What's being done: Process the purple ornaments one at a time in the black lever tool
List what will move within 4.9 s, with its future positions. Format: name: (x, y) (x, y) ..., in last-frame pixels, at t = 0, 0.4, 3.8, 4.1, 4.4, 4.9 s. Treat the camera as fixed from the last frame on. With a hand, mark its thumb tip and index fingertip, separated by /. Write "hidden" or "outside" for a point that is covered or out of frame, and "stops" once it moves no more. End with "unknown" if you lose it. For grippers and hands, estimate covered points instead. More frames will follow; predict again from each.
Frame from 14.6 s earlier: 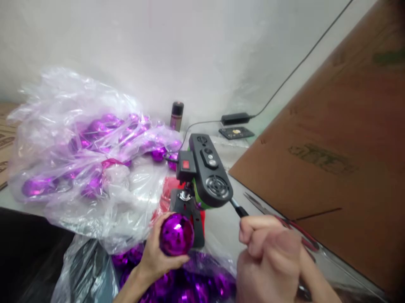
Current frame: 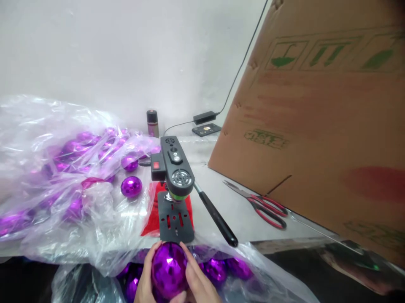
purple faceted ball ornament: (170, 268) (153, 218) (179, 219) (178, 218) (165, 257) (164, 279)
right hand: (184, 259)/(174, 246) (200, 229)/(205, 200) unknown

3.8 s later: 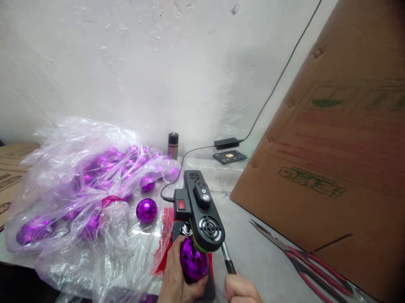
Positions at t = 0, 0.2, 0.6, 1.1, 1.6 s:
purple faceted ball ornament: (194, 259) (193, 258) outside outside outside
left hand: (196, 271)/(181, 239) (195, 271)/(181, 237) outside outside outside

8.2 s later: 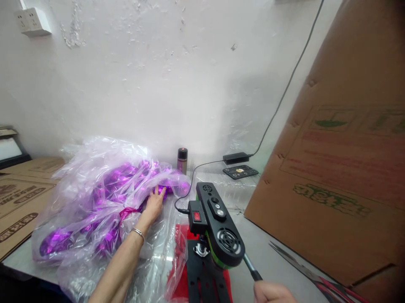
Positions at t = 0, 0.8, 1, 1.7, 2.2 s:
purple faceted ball ornament: (159, 191) (161, 241) (172, 260) (202, 286) (207, 289)
left hand: (166, 201)/(164, 189) (155, 236)/(165, 236) (161, 255)/(171, 251) outside/(191, 261) outside/(195, 265)

